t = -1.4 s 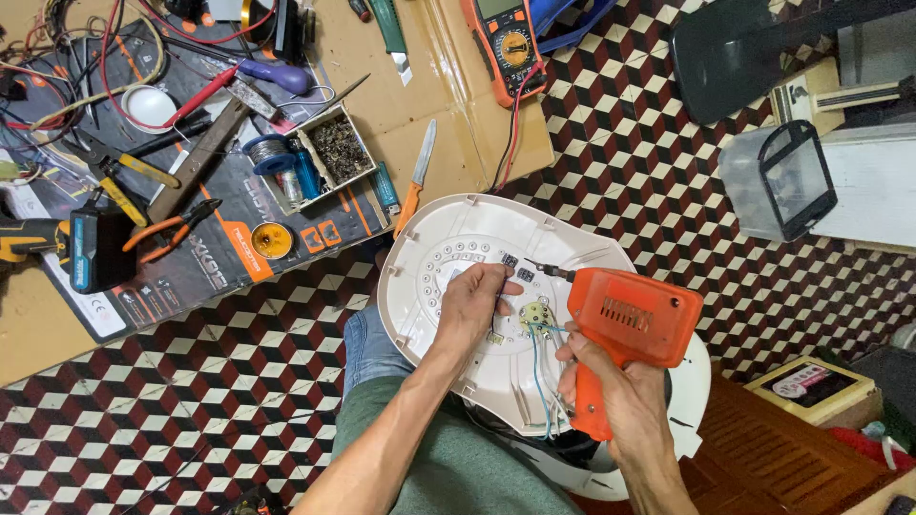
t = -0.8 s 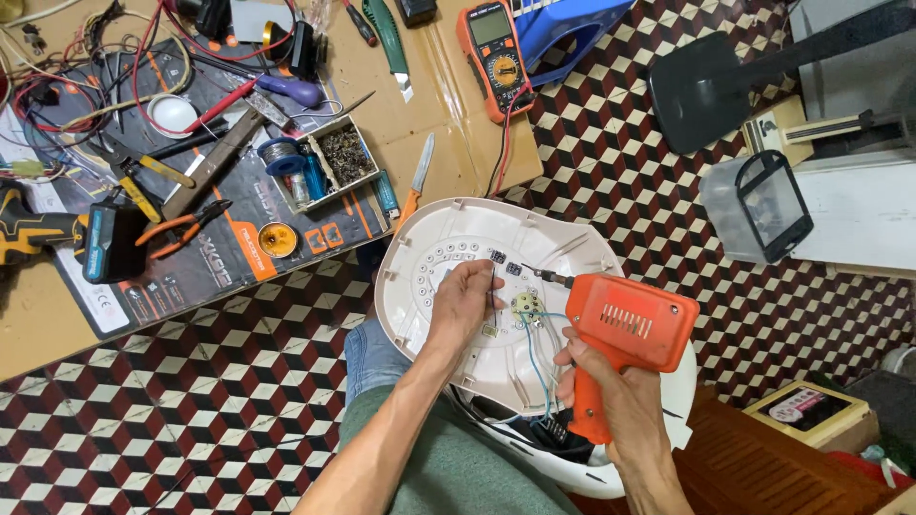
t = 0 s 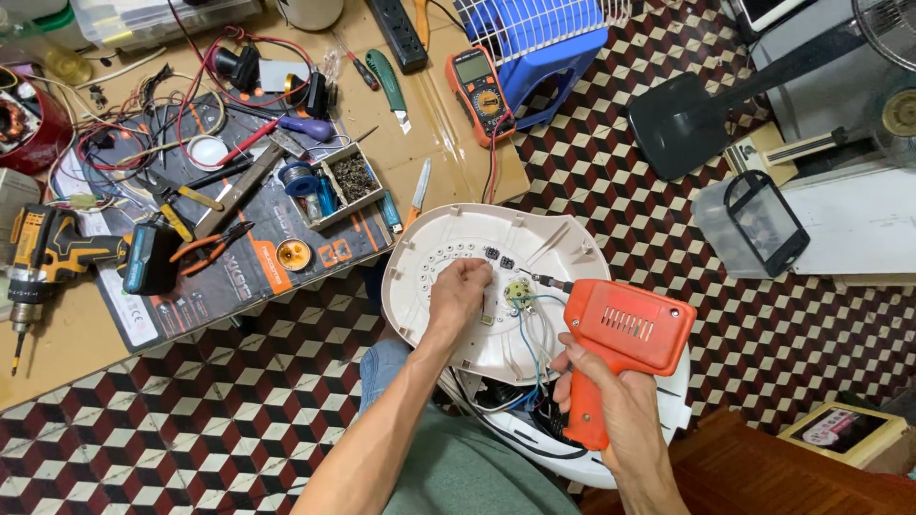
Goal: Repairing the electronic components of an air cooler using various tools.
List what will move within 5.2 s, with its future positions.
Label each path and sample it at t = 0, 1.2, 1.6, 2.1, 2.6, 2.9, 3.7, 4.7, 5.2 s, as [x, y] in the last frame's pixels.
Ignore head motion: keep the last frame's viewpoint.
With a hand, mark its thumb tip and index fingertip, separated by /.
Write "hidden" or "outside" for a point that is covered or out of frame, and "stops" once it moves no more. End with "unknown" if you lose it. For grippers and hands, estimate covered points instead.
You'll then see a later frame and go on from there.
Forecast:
orange soldering gun: [621, 333] [588, 275] [581, 270] stops
right hand: [576, 348]/[565, 337] [551, 287]/[540, 293] [546, 282]/[536, 291] [540, 286]/[534, 303] [538, 284]/[532, 297] [537, 287]/[532, 307] [537, 285]/[535, 305] [538, 275]/[531, 287] [538, 278]/[528, 297]

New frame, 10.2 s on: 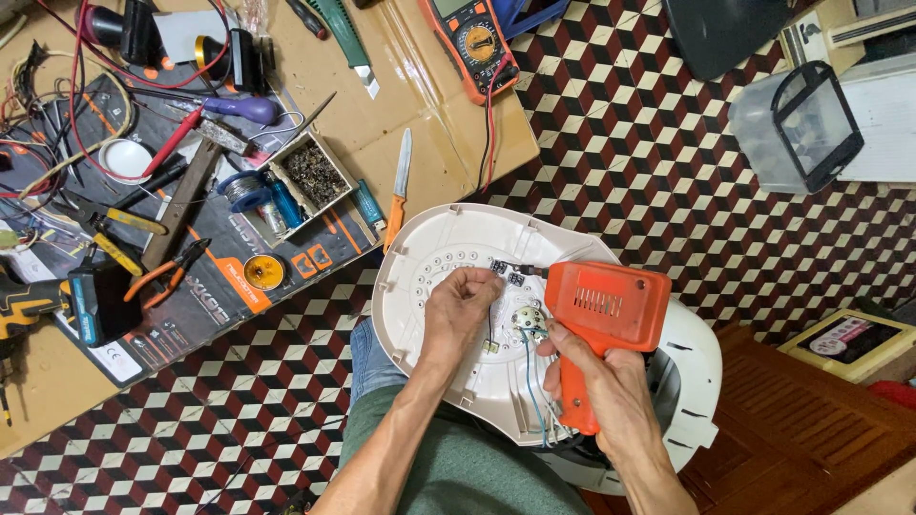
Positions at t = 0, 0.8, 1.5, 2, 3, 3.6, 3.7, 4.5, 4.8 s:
right hand: [555, 330]/[545, 346] [561, 334]/[548, 331] [563, 336]/[553, 332] [559, 333]/[546, 338] [560, 331]/[546, 333] [559, 330]/[549, 329] [560, 330]/[548, 328] [555, 331]/[539, 346] [558, 335]/[546, 347]

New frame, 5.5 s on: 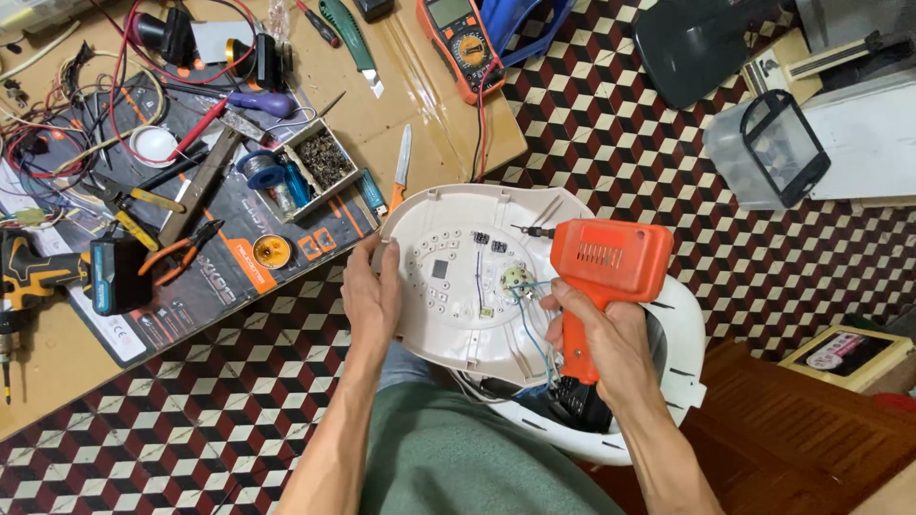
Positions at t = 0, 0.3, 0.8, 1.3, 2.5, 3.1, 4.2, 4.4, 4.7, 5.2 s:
orange soldering gun: [605, 269] [612, 283] [701, 356] [706, 391] [644, 407] [507, 362] [375, 213] [358, 210] [375, 198] [416, 164]
white air cooler control panel cover: [490, 283] [485, 282] [494, 303] [515, 317] [556, 305] stops
left hand: [388, 246]/[366, 231] [379, 241]/[382, 243] [377, 252]/[377, 233] [402, 332]/[407, 303] [385, 327]/[378, 306] [268, 217]/[271, 205] [283, 155]/[293, 148] [285, 165]/[293, 160] [285, 162]/[290, 158] [256, 144]/[266, 143]
right hand: [561, 286]/[550, 300] [568, 297]/[558, 299] [641, 367]/[625, 338] [650, 403]/[632, 372] [593, 432]/[578, 400] [451, 377]/[449, 353] [323, 218]/[323, 224] [308, 215]/[308, 228] [323, 198]/[331, 204] [373, 163]/[382, 172]

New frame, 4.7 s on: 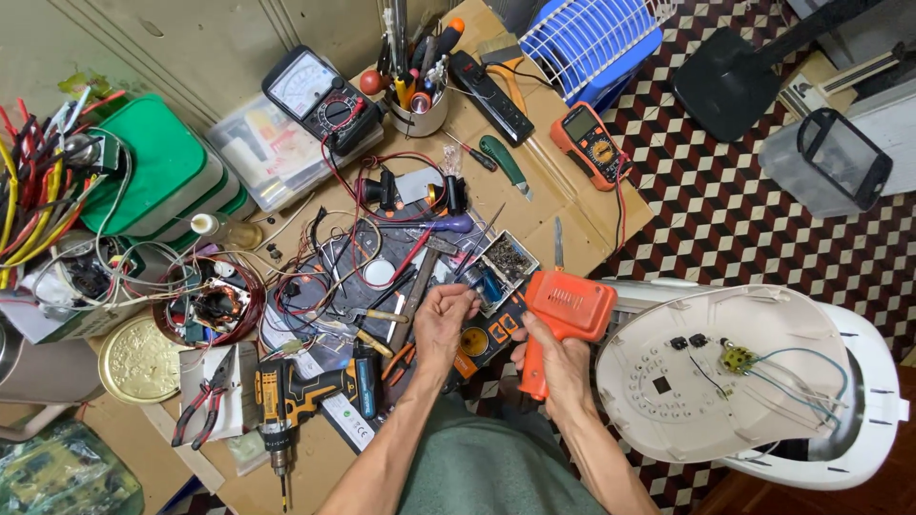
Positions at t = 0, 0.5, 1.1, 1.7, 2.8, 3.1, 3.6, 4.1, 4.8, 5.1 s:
orange soldering gun: [565, 312] [557, 276] [564, 283] [561, 286] [572, 290] [575, 307] [572, 298] [575, 301] stops
left hand: [468, 294]/[466, 290] [447, 286]/[448, 282] [457, 290]/[457, 284] [460, 286]/[463, 278] [469, 285]/[471, 274] [487, 274]/[487, 266] [495, 261]/[494, 257] stops
right hand: [528, 319]/[524, 321] [524, 281]/[525, 286] [532, 288]/[532, 298] [528, 291]/[529, 301] [538, 294]/[533, 298] [540, 310]/[533, 311] [537, 301]/[531, 304] stops

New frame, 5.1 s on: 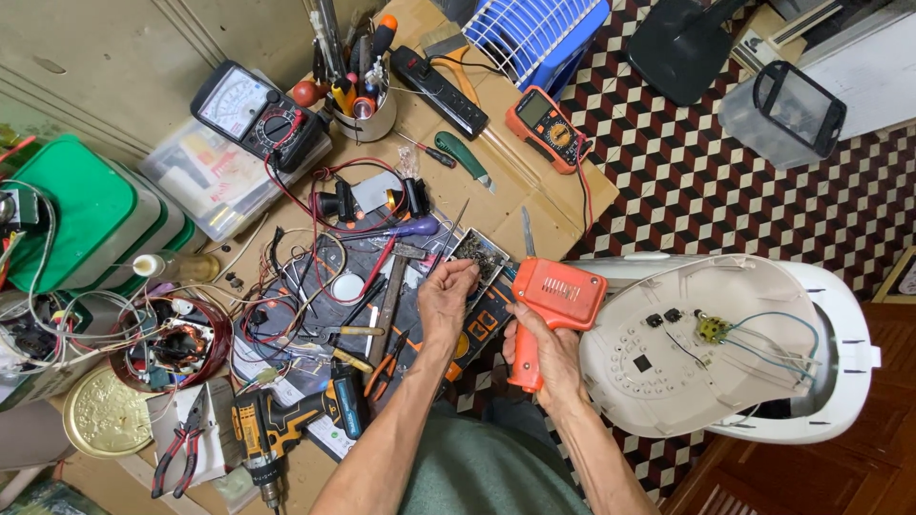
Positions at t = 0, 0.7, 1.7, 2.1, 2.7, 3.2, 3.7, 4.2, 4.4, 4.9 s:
orange soldering gun: [555, 302] [556, 305] [751, 396] [810, 389] [759, 360] [754, 353] [744, 348] [735, 344] stops
left hand: [473, 269]/[472, 266] [476, 269]/[474, 267] [488, 304]/[489, 293] [625, 362]/[619, 350] [621, 341]/[618, 340] [622, 338]/[624, 341] stops
right hand: [519, 308]/[510, 308] [521, 310]/[510, 310] [698, 397]/[677, 380] [763, 400]/[738, 385] [729, 386]/[705, 374] [722, 380]/[701, 369] [712, 376]/[691, 366] [705, 371]/[686, 366] stops

